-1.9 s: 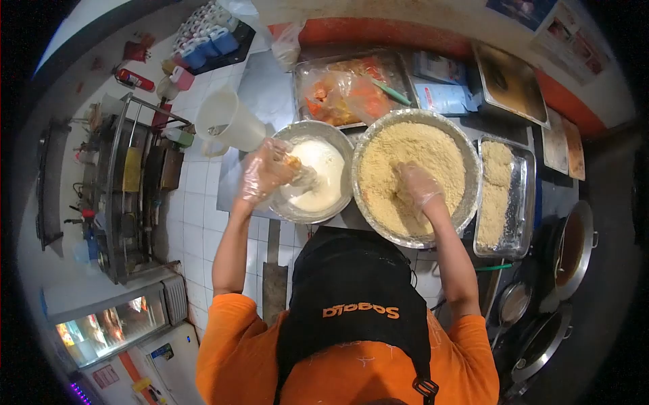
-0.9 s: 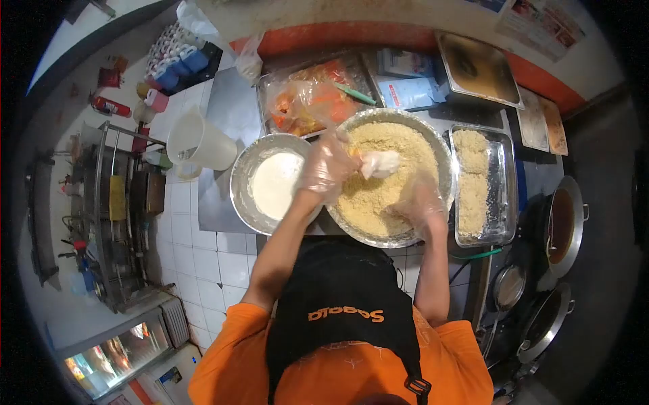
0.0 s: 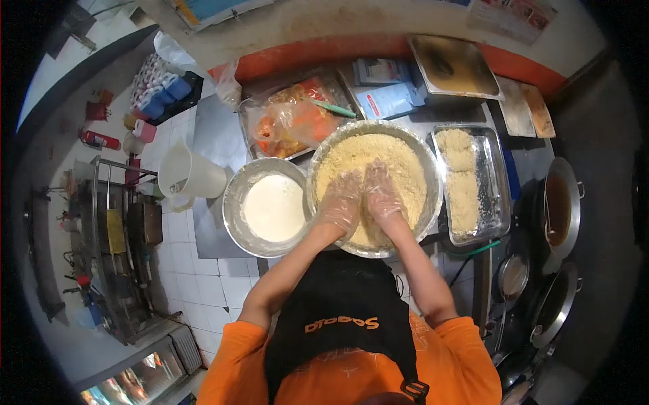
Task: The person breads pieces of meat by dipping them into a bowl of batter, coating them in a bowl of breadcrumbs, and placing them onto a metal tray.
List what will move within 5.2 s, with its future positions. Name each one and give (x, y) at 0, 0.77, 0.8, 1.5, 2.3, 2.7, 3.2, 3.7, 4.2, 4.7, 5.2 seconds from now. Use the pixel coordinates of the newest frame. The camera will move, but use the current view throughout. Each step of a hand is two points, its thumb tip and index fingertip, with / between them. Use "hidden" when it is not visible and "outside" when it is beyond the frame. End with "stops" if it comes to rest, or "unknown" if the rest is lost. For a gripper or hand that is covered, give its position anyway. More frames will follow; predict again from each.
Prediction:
meat fillet: hidden hidden hidden hidden (387, 179) (462, 167) (463, 174) (463, 174) (463, 174) hidden hidden
meat fillet: hidden hidden hidden hidden hidden hidden hidden hidden (253, 115) (306, 163) (287, 191)
left hand: (357, 202)/(355, 179) (334, 196)/(333, 167) (335, 197)/(334, 168) (349, 199)/(361, 173) (301, 208)/(307, 174) (280, 211)/(281, 177) (248, 163)/(248, 131) (279, 128)/(276, 121) (259, 114)/(255, 108) (296, 168)/(295, 147) (268, 193)/(278, 185)
right hand: (375, 187)/(379, 165) (368, 199)/(379, 178) (368, 203)/(378, 181) (390, 200)/(397, 186) (404, 166)/(406, 167) (479, 164)/(469, 158) (478, 186)/(479, 184) (486, 214)/(485, 209) (482, 220)/(484, 213) (305, 172)/(311, 151) (298, 184)/(295, 172)

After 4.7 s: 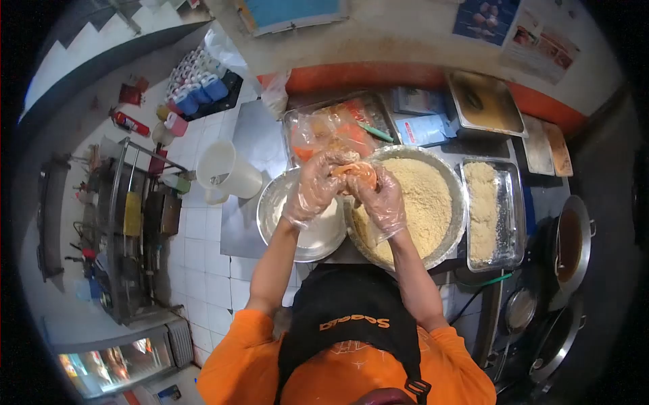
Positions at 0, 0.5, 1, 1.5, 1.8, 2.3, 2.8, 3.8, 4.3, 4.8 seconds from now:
meat fillet: (357, 173) (335, 196) (330, 199) (310, 221) (301, 217) (288, 208) (308, 214) (395, 201) hidden hidden
left hand: (349, 175)/(349, 157) (317, 195)/(326, 190) (312, 203)/(312, 194) (313, 231)/(313, 230) (297, 211)/(291, 208) (289, 202)/(282, 203) (306, 207)/(296, 204) (387, 199)/(375, 201) (375, 204)/(380, 184) (375, 214)/(381, 197)
right hand: (355, 181)/(361, 164) (346, 191)/(343, 180) (352, 200)/(345, 180) (389, 197)/(386, 203) (386, 202)/(394, 184) (402, 213)/(399, 198) (386, 212)/(388, 187) (405, 231)/(420, 220) (391, 222)/(403, 218) (408, 202)/(417, 191)

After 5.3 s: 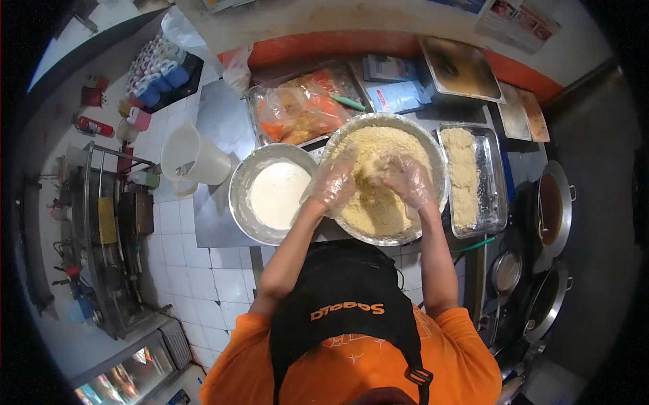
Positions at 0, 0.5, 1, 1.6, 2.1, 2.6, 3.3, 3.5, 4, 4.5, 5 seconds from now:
meat fillet: hidden hidden hidden (397, 173) (464, 189) (464, 180) hidden hidden hidden hidden hidden
meat fillet: hidden hidden hidden hidden hidden hidden hidden hidden (270, 76) (338, 138) (291, 171)
clear plastic bag with orange marinade residue: (286, 114) (286, 114) (286, 114) (286, 114) (286, 114) (286, 114) (289, 115) (285, 114) (251, 100) (258, 94) (258, 94)
left hand: (353, 177)/(357, 166) (358, 182)/(366, 163) (363, 202)/(372, 176) (332, 177)/(331, 162) (298, 167)/(289, 132) (263, 116)/(261, 94) (280, 135)/(277, 132) (272, 130)/(272, 129) (267, 78)/(269, 76) (341, 148)/(339, 113) (290, 172)/(284, 162)
right hand: (382, 180)/(387, 159) (375, 199)/(388, 192) (391, 186)/(394, 166) (417, 163)/(413, 167) (475, 187)/(471, 184) (477, 197)/(481, 189) (487, 229)/(489, 224) (490, 226)/(492, 220) (483, 208)/(484, 200) (350, 151)/(347, 130) (305, 169)/(306, 168)

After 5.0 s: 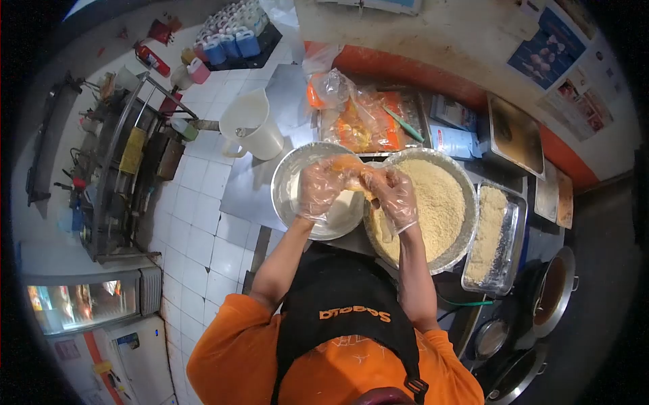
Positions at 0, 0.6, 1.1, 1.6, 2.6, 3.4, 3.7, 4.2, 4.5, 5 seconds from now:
meat fillet: (353, 172) (322, 183) (318, 200) (316, 191) (391, 181) hidden hidden hidden hidden hidden
left hand: (352, 173)/(349, 162) (331, 184)/(330, 179) (324, 190)/(319, 191) (323, 184)/(316, 184) (402, 178)/(395, 172) (393, 202)/(399, 183) (390, 226)/(404, 204) (387, 204)/(398, 182) (390, 210)/(398, 189) (395, 216)/(405, 203)
right hand: (368, 175)/(367, 176) (398, 192)/(397, 182) (420, 208)/(426, 193) (409, 216)/(412, 207) (404, 228)/(412, 211) (405, 221)/(417, 218) (422, 218)/(423, 200) (427, 204)/(430, 200) (413, 231)/(427, 219) (401, 235)/(414, 232)

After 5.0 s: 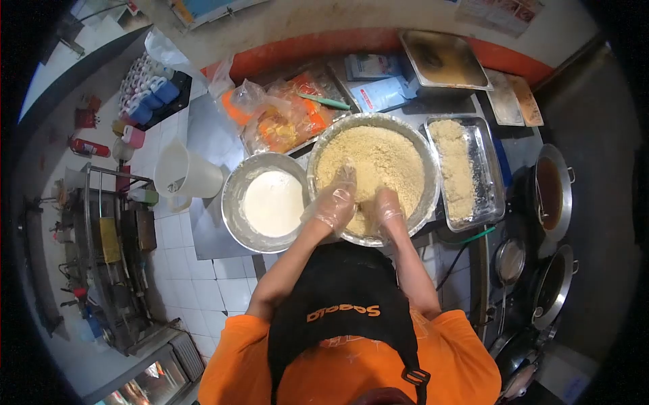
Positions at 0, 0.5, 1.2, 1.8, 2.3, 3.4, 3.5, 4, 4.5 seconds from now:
meat fillet: hidden hidden (387, 179) (458, 201) (458, 201) hidden hidden hidden hidden
green-handled knife: (329, 102) (329, 102) (329, 102) (329, 102) (329, 102) hidden hidden hidden (306, 19)
clear plastic bag with orange marinade residue: (244, 104) (244, 104) (244, 104) (244, 104) (244, 104) (224, 88) (218, 85) (204, 92) (206, 83)
clear plastic bag of marinated meat: hidden hidden hidden hidden (297, 116) (297, 116) (297, 116) (302, 105) (309, 81)
left hand: (347, 196)/(351, 179) (353, 204)/(358, 191) (322, 194)/(327, 168) (318, 189)/(312, 157) (272, 136)/(265, 106) (197, 85)/(194, 84) (191, 82)/(190, 81) (189, 79)/(191, 81) (218, 78)/(217, 80)
right hand: (366, 209)/(378, 199) (376, 176)/(376, 169) (417, 161)/(418, 162) (475, 208)/(480, 207) (479, 179)/(480, 172) (320, 97)/(326, 93) (302, 109)/(309, 105) (252, 131)/(262, 126) (293, 37)/(294, 46)

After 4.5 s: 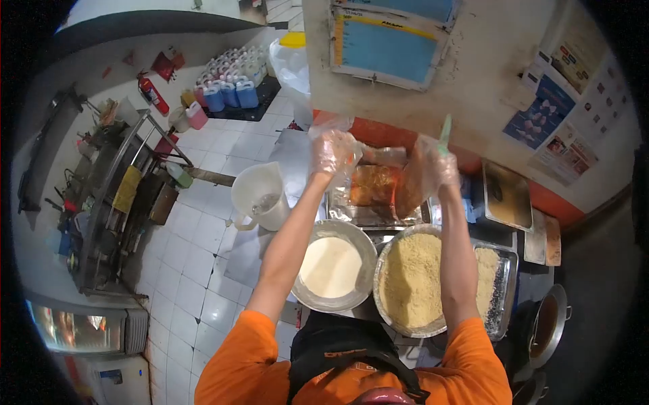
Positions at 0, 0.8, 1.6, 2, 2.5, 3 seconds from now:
green-handled knife: (444, 137) (384, 128) hidden hidden hidden hidden
clear plastic bag with orange marinade residue: (337, 137) (347, 164) (354, 174) (356, 178) (332, 150) (339, 146)
clear plastic bag of marinated meat: (413, 182) (378, 172) (381, 183) (376, 181) (356, 188) (360, 179)
left hand: (352, 141)/(348, 141) (374, 161)/(370, 158) (384, 164)/(373, 172) (385, 166)/(373, 173) (338, 153)/(339, 167) (355, 145)/(348, 160)
right hand: (429, 146)/(424, 153) (395, 142)/(395, 137) (385, 198)/(382, 186) (386, 185)/(385, 182) (440, 199)/(443, 181) (383, 187)/(387, 177)

